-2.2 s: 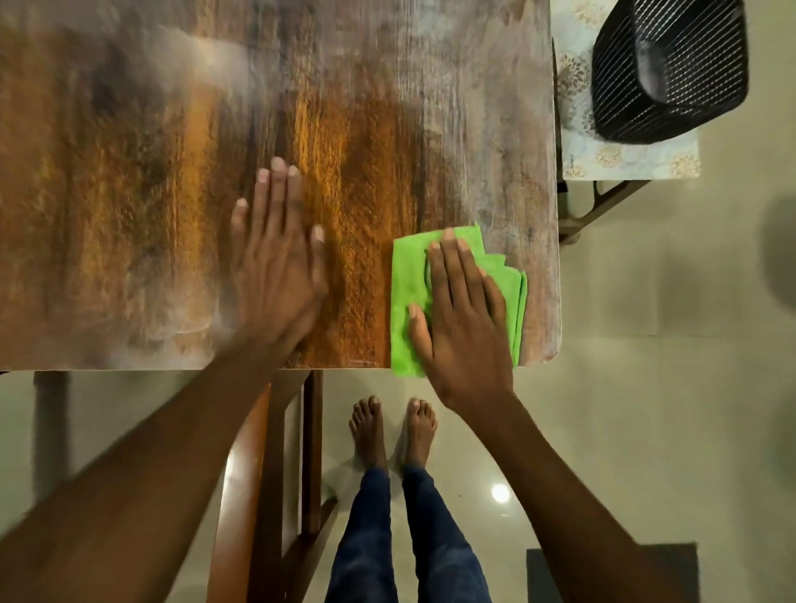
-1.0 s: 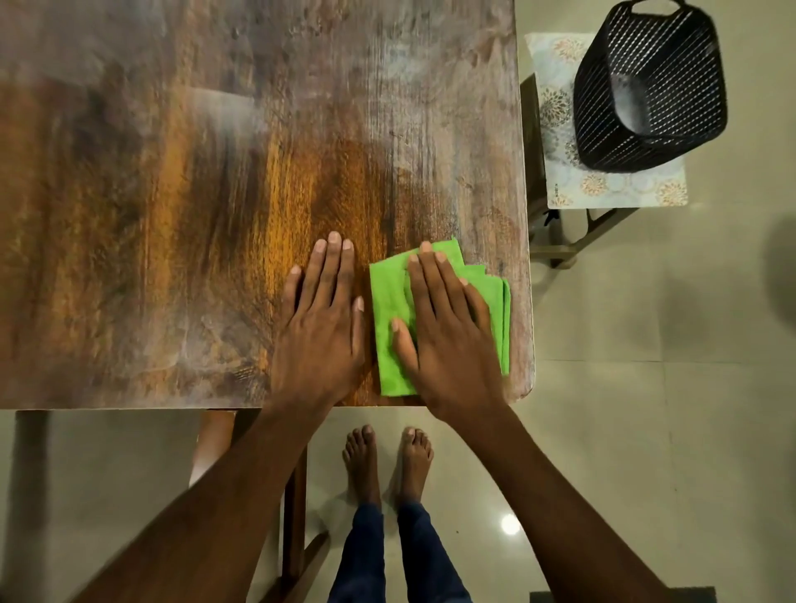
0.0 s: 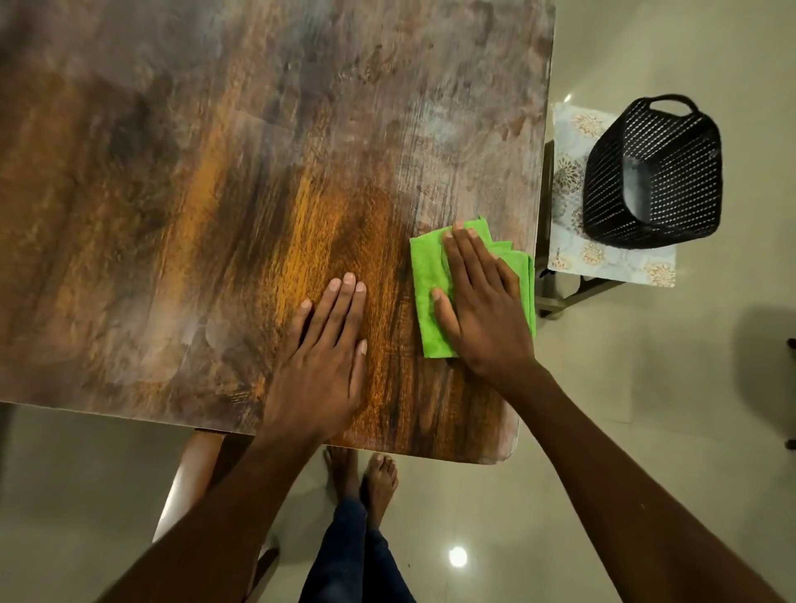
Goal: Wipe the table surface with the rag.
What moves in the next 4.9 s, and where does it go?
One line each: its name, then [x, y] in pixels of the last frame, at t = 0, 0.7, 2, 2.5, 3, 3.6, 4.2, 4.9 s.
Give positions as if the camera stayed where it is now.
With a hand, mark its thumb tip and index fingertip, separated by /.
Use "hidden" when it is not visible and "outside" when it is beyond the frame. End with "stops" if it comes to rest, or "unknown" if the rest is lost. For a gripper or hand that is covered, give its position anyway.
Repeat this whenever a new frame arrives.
green cloth rag: [471, 290] [461, 325] [399, 213] [476, 219] [409, 173] [352, 124] [476, 149] [508, 125]
left hand: [359, 343]/[352, 287] [361, 339]/[353, 284] [382, 348]/[333, 333] [386, 346]/[334, 332] [389, 346]/[338, 330] [379, 239]/[329, 229] [373, 241]/[329, 226] [419, 182]/[368, 180]
right hand: [440, 287]/[455, 235] [426, 340]/[432, 281] [369, 241]/[330, 195] [450, 252]/[413, 209] [386, 203]/[349, 159] [325, 150]/[286, 107] [452, 176]/[423, 131] [483, 149]/[452, 109]

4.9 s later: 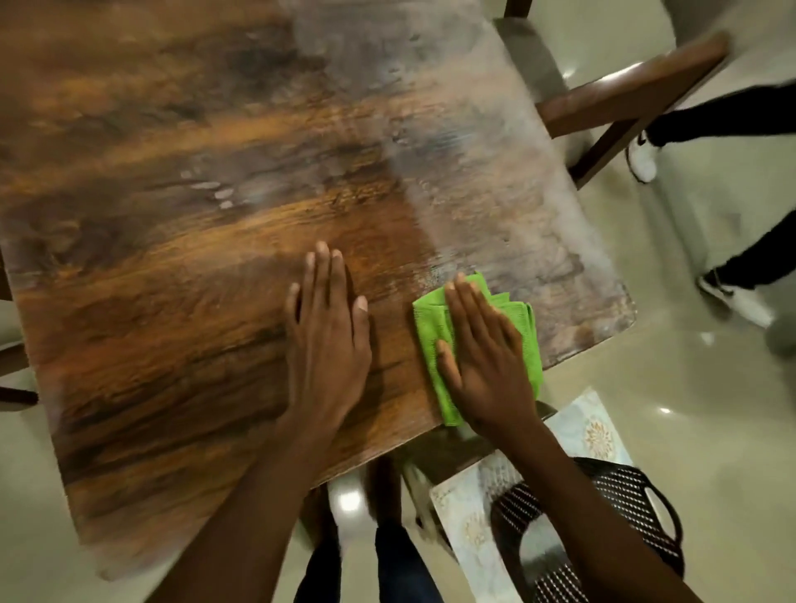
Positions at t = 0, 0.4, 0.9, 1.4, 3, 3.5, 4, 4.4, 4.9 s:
green cloth rag: [478, 348] [434, 193] [435, 297] [595, 253] hidden hidden hidden [604, 295] [300, 439]
right hand: [441, 340]/[455, 288] [396, 187]/[408, 144] [386, 305]/[393, 248] [551, 244]/[558, 204] unknown

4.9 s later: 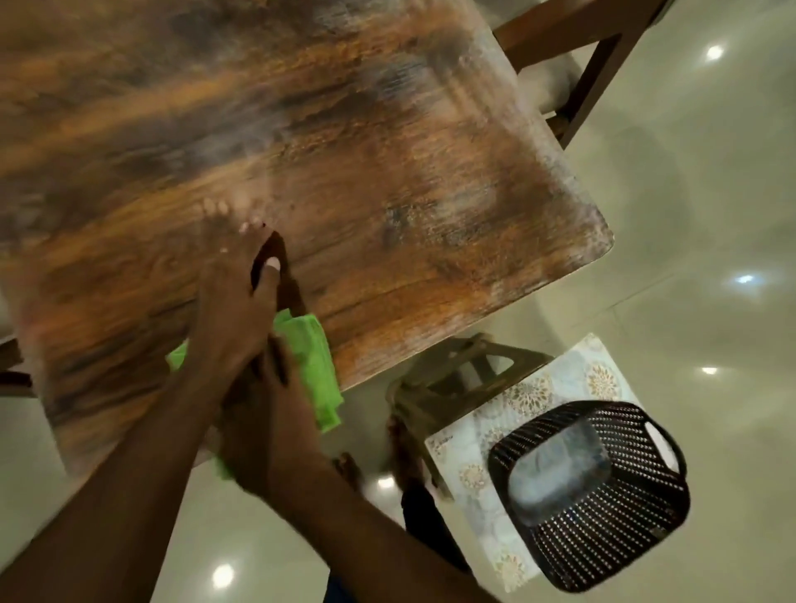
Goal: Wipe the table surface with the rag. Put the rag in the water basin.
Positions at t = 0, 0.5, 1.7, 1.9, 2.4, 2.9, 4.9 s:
green cloth rag: [264, 383] [361, 357] [576, 475] [571, 467] [562, 484] [571, 507] [571, 507]
left hand: [270, 255]/[262, 218] [257, 320]/[244, 279] [545, 463]/[542, 421] [533, 470]/[535, 438] [518, 478]/[515, 454] outside unknown
right hand: [196, 418]/[201, 352] [325, 361]/[327, 304] [609, 489]/[588, 465] [591, 488]/[585, 471] [572, 538]/[594, 509] outside unknown

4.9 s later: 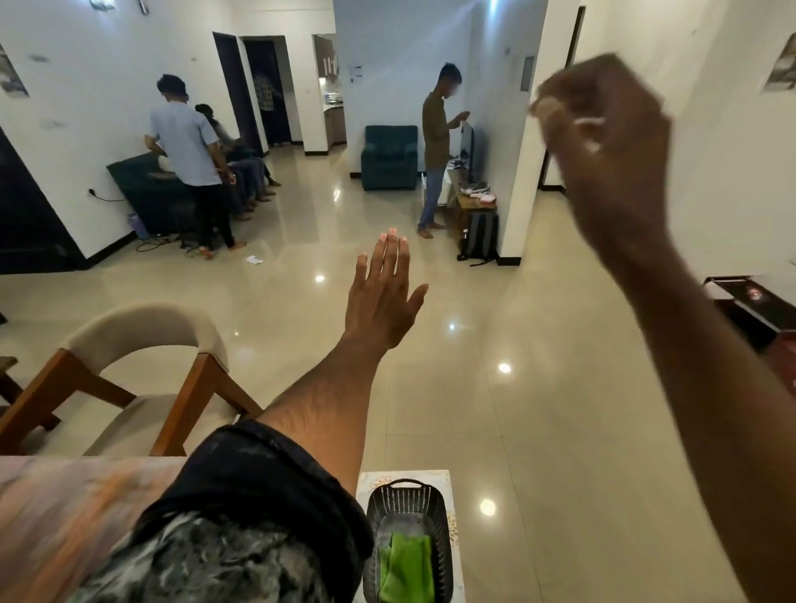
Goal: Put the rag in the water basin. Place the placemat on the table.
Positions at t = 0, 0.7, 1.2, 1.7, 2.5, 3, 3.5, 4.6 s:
black perforated plastic basket: [408, 547] [408, 547] [408, 547] [427, 538] [426, 535] [403, 536] hidden hidden
white floral placemat: [408, 545] [408, 545] [408, 545] [407, 548] [315, 485] [177, 546] outside [81, 512]
left hand: [422, 284]/[398, 243] [376, 423]/[356, 392] [358, 566]/[342, 539] outside [291, 514]/[294, 519] outside outside outside
right hand: [553, 95]/[549, 93] [429, 412]/[439, 401] [442, 540]/[458, 527] [471, 548]/[469, 534] [462, 544]/[465, 534] [376, 491]/[392, 483] outside [79, 468]/[87, 472]

